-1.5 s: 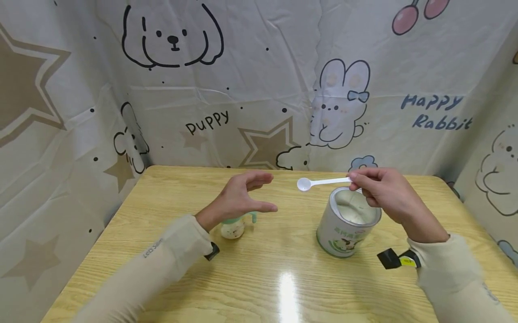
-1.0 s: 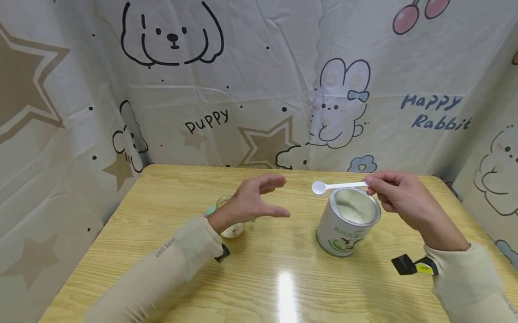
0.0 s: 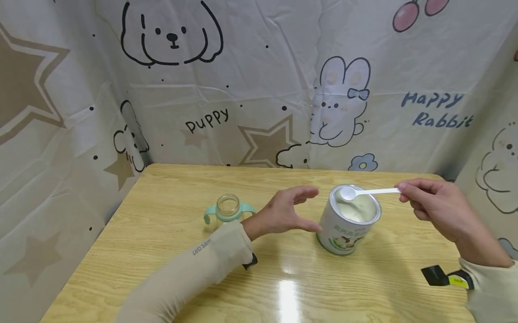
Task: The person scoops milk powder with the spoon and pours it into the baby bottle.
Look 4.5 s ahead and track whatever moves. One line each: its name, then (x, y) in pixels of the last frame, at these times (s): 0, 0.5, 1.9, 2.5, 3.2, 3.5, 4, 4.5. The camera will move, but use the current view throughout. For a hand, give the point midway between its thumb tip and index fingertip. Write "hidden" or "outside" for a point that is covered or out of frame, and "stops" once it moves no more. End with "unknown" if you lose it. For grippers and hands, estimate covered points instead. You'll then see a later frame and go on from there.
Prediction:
white plastic measuring spoon: (369, 192) (376, 198) (350, 203) (370, 198) (372, 199) (371, 196) (364, 189) (357, 185)
left hand: (318, 209) (331, 212) (339, 208) unknown
right hand: (393, 189) (397, 193) (353, 194) (388, 194) (393, 194) (391, 191) (386, 184) (377, 179)

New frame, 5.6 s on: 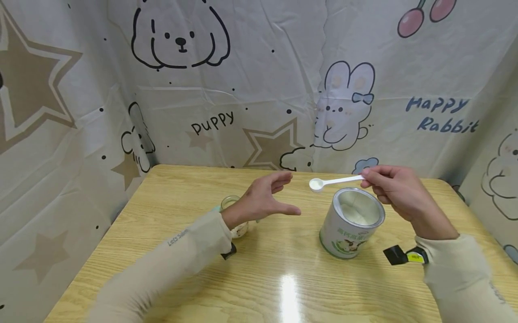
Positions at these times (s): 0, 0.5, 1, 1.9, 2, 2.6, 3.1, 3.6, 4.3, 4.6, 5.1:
white plastic measuring spoon: (336, 181) (325, 181) (313, 182) (290, 182) (287, 182) (268, 184) (257, 190) (250, 199) (249, 201) (250, 201) (260, 192)
left hand: (295, 191) (280, 190) (267, 188) (245, 192) (243, 192) (234, 201) (234, 206) (233, 207) (233, 206) (234, 206) (235, 201)
right hand: (357, 174) (345, 175) (333, 174) (310, 176) (307, 175) (289, 179) (276, 184) (268, 192) (268, 199) (269, 198) (280, 185)

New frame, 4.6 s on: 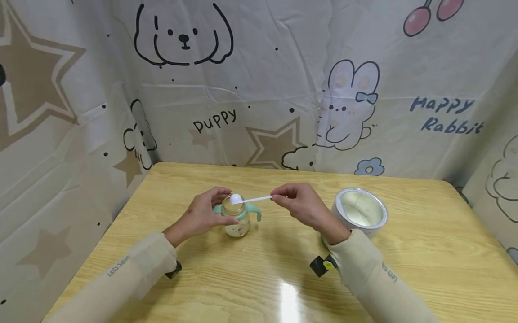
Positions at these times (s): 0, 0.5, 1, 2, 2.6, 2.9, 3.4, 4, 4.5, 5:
white plastic measuring spoon: (252, 200) (262, 191) (277, 188) (306, 184) (321, 186) (327, 185) (338, 187) (351, 190) (359, 193) (369, 196)
left hand: (236, 205) (236, 199) (238, 195) (253, 194) (265, 193) (270, 194) (277, 195) (288, 200) (297, 201) (306, 205)
right hand: (271, 197) (283, 184) (296, 178) (326, 178) (342, 179) (349, 178) (360, 180) (372, 184) (380, 187) (390, 190)

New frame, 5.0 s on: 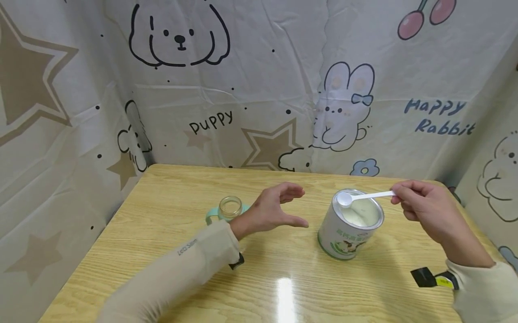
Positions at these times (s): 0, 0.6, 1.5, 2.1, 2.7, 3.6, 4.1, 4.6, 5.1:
white plastic measuring spoon: (366, 196) (374, 199) (380, 212) (364, 217) (356, 217) (356, 211) (362, 208) (371, 204) (369, 210)
left hand: (303, 206) (317, 208) (334, 211) unknown
right hand: (386, 191) (395, 193) (383, 199) (361, 203) (353, 205) (362, 200) (376, 199) (389, 197) (389, 200)

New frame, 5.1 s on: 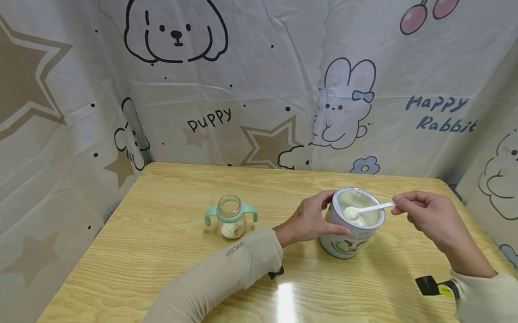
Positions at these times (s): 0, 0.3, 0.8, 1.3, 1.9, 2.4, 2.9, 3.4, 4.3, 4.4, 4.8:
white plastic measuring spoon: (370, 209) (369, 209) (369, 208) (372, 205) (373, 207) (373, 196) (369, 189) (358, 183) (334, 182) (331, 183) (320, 183)
right hand: (390, 199) (389, 199) (389, 199) (391, 198) (392, 197) (393, 189) (389, 181) (379, 175) (353, 174) (350, 174) (338, 173)

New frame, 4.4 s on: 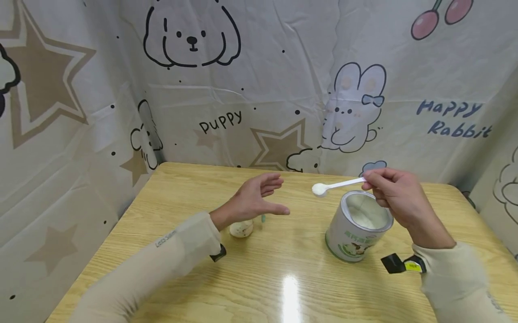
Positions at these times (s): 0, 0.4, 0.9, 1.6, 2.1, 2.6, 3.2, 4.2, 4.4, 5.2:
white plastic measuring spoon: (339, 185) (328, 185) (310, 185) (292, 185) (277, 186) (266, 188) (258, 191) (254, 199) (254, 200) (256, 195)
left hand: (283, 191) (273, 190) (259, 191) (244, 194) (241, 201) (243, 204) (245, 206) (245, 209) (244, 208) (245, 200)
right hand: (358, 176) (346, 175) (328, 176) (310, 176) (295, 177) (285, 179) (276, 183) (270, 196) (271, 197) (273, 192)

